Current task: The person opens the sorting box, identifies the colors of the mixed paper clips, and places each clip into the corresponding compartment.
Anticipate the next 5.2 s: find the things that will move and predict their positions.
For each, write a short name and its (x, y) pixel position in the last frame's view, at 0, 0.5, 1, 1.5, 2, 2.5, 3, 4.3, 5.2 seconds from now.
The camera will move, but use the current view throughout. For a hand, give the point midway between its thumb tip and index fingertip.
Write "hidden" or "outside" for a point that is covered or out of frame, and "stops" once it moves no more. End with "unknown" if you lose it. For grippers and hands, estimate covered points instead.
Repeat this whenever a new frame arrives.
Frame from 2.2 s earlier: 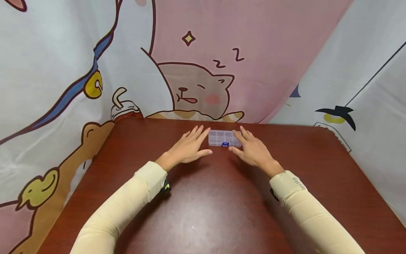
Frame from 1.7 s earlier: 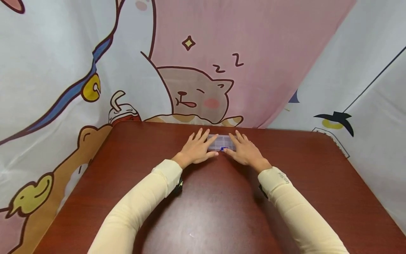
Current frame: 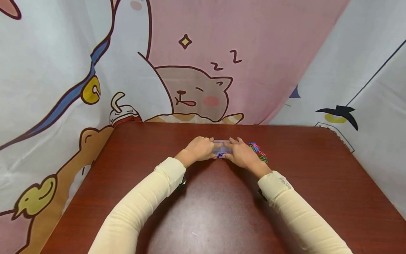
left hand: (225, 151) (225, 150) (225, 149) (224, 149) (224, 149) (224, 151) (223, 149) (213, 148) (215, 148)

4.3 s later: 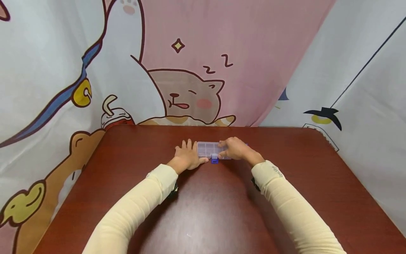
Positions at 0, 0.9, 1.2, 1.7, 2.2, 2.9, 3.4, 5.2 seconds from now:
right hand: (222, 151) (223, 148) (223, 148) (223, 149) (223, 149) (222, 136) (228, 123) (257, 143)

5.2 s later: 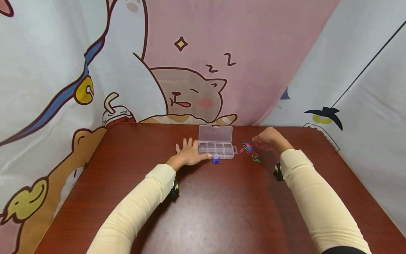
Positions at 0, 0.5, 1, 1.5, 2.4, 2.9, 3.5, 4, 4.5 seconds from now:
green paper clip: (256, 160) (256, 160) (255, 160) (250, 162) (235, 149) (230, 153) (228, 157) stops
right hand: (259, 143) (265, 158) (261, 160) (256, 164) (240, 150) (236, 151) (244, 148) (262, 151) (264, 156)

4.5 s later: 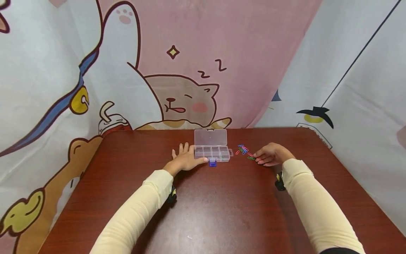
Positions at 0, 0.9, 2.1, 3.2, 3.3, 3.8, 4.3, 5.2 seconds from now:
green paper clip: (251, 159) (249, 159) (226, 157) stops
right hand: (259, 157) (254, 161) (233, 154) (247, 147) (251, 148) (257, 152) (255, 156) (254, 156)

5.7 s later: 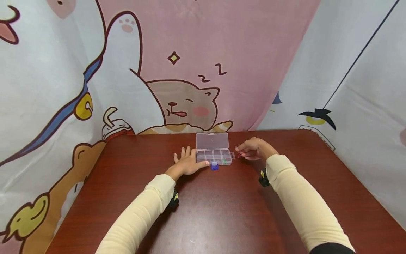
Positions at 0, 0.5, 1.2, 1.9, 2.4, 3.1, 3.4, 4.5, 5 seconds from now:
red paper clip: (236, 152) (232, 153) (225, 154) stops
blue paper clip: (246, 154) (246, 154) (246, 154) (246, 154) (245, 154) (245, 152) (246, 152) (234, 149) (230, 150)

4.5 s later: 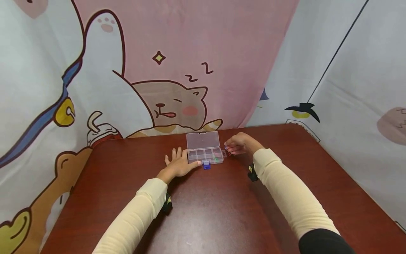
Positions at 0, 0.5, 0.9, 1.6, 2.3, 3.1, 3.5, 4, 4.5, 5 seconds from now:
blue paper clip: (226, 147) (221, 149) (213, 150) (209, 152) stops
red paper clip: (231, 153) (231, 153) (231, 153) (231, 153) (231, 153) (230, 151) (230, 152) (227, 150) (218, 146) (216, 153)
right hand: (230, 145) (224, 149) (216, 149) (221, 146) (232, 147) (237, 153) (236, 154) (231, 150) (221, 144) (223, 144)

